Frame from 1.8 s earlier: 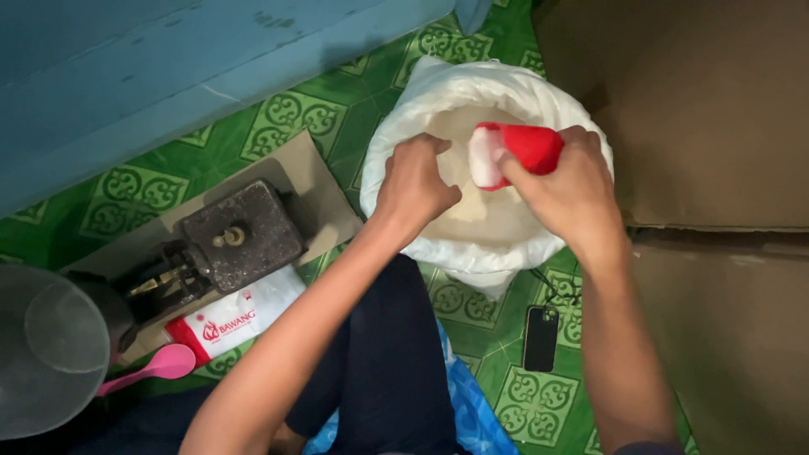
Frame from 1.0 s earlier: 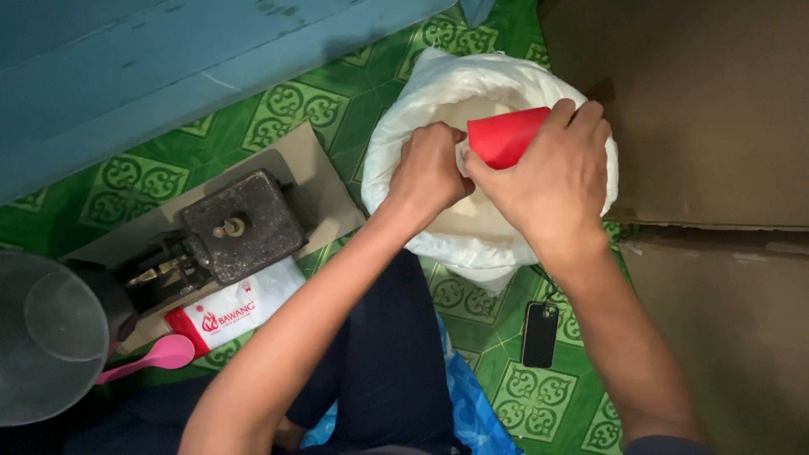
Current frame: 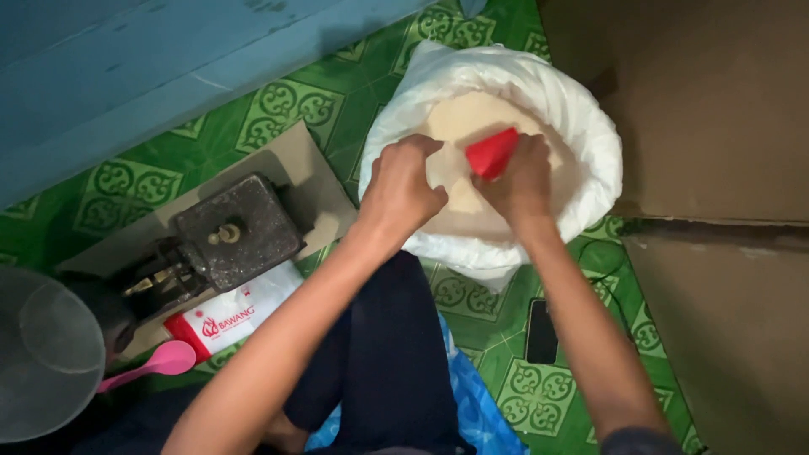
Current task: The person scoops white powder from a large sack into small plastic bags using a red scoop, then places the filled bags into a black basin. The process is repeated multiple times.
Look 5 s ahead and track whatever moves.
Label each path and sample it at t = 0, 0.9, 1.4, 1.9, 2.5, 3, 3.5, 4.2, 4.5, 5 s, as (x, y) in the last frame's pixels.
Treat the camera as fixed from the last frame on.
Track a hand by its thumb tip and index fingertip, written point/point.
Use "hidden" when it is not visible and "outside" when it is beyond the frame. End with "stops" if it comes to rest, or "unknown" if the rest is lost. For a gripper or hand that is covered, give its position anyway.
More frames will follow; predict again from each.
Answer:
red plastic scoop: (492, 153) (534, 152) (516, 134) (513, 131) (508, 179) (490, 196) stops
small clear plastic bag of white powder: (450, 177) (463, 179) (463, 176) (463, 177) (456, 176) (459, 169) (463, 153) (177, 285) outside (73, 326)
left hand: (438, 189)/(437, 142) (447, 184)/(444, 137) (463, 180)/(455, 131) (460, 179)/(455, 131) (447, 182)/(452, 136) (455, 178)/(460, 143) (435, 144)/(442, 123) (41, 378)/(91, 316) outside (7, 389)/outside
right hand: (472, 180)/(518, 147) (524, 162)/(565, 150) (476, 155)/(562, 118) (469, 150)/(559, 116) (482, 190)/(526, 185) (479, 144)/(479, 137) (496, 138)/(498, 136) (153, 304)/(175, 299) outside (39, 337)/(42, 330)

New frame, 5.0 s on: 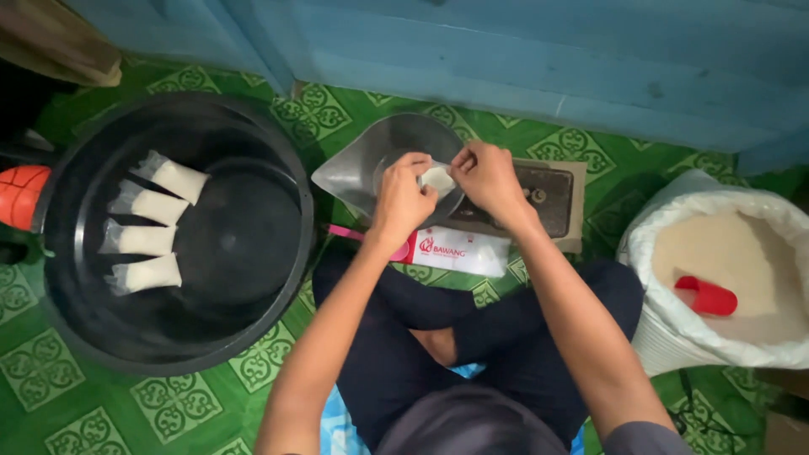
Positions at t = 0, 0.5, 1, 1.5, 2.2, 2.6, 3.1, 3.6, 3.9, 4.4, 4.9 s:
red plastic scoop: (705, 297) (705, 297) (705, 297) (705, 297) (705, 297) (713, 290) (709, 258) (720, 261) (725, 272) (747, 254) (560, 186)
left hand: (426, 187)/(430, 165) (446, 193)/(447, 172) (449, 190)/(450, 175) (447, 186)/(449, 180) (711, 246)/(698, 248) (703, 261)/(703, 249) (606, 276)/(613, 264) (463, 293)/(464, 282) (454, 291)/(454, 284) (447, 291)/(436, 288) (448, 286)/(440, 286)
right hand: (454, 173)/(454, 170) (469, 178)/(470, 175) (455, 178)/(462, 158) (480, 160)/(490, 153) (723, 279)/(722, 280) (707, 292)/(745, 297) (694, 267)/(744, 264) (720, 259)/(728, 267) (751, 278)/(749, 280) (773, 258)/(776, 252) (561, 190)/(591, 173)

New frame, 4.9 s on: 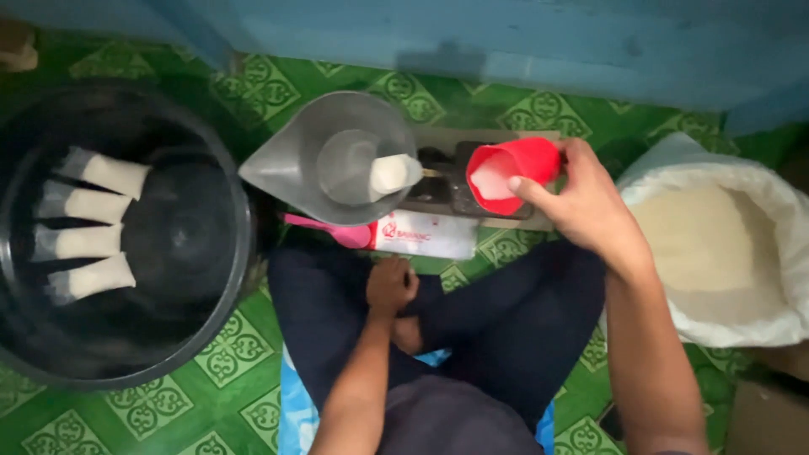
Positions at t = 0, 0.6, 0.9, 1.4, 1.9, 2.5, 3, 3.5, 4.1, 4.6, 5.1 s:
red plastic scoop: (512, 172) (438, 140) (434, 136) (430, 136) (431, 138) (436, 136) (450, 135) (452, 135) (450, 138) (441, 139) (432, 138)
right hand: (506, 182)/(545, 156) (421, 179)/(440, 112) (413, 180)/(427, 108) (414, 181)/(423, 111) (412, 183)/(424, 109) (416, 180)/(432, 108) (438, 159)/(454, 110) (438, 161)/(455, 112) (435, 166)/(454, 116) (421, 181)/(441, 115) (413, 183)/(425, 115)

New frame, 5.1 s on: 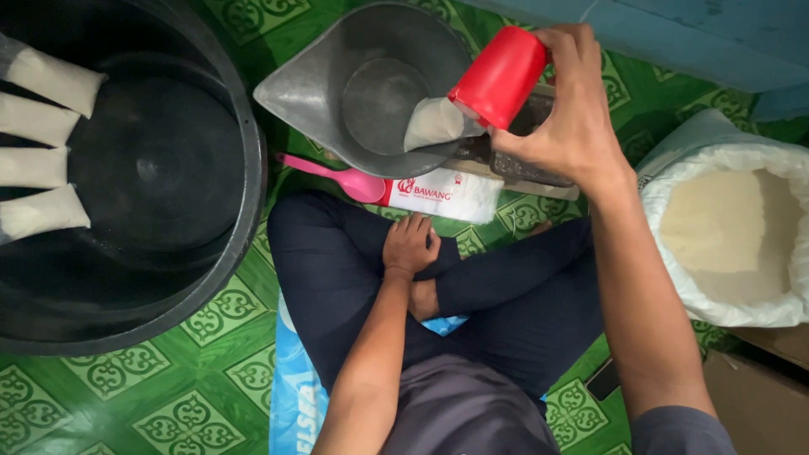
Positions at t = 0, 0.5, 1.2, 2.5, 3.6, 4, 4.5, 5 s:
left hand: (432, 231)/(428, 227) (432, 231)/(426, 229) (432, 231)/(426, 229) (427, 212)/(415, 214) (431, 223)/(423, 220) (431, 225)/(422, 226) (440, 257)/(435, 244) (431, 252)/(427, 239)
right hand: (490, 131)/(530, 41) (488, 132)/(529, 40) (502, 119)/(539, 46) (503, 98)/(538, 46) (509, 102)/(542, 49) (508, 102)/(541, 51) (498, 112)/(540, 46) (483, 129)/(525, 40)

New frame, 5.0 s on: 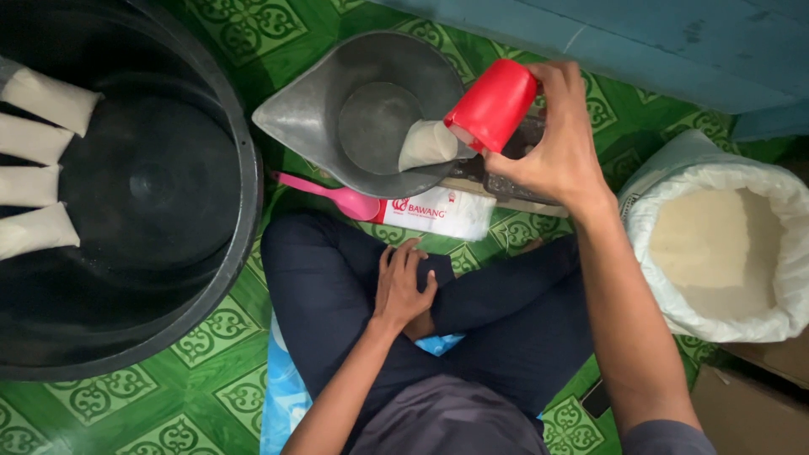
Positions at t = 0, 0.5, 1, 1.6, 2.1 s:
left hand: (430, 272)/(426, 258) (428, 269)/(423, 257) (428, 269)/(423, 257) (428, 246)/(420, 231) (424, 242)/(417, 229)
right hand: (482, 156)/(522, 73) (477, 155)/(519, 73) (498, 138)/(526, 78) (508, 126)/(534, 84) (509, 127)/(535, 85)

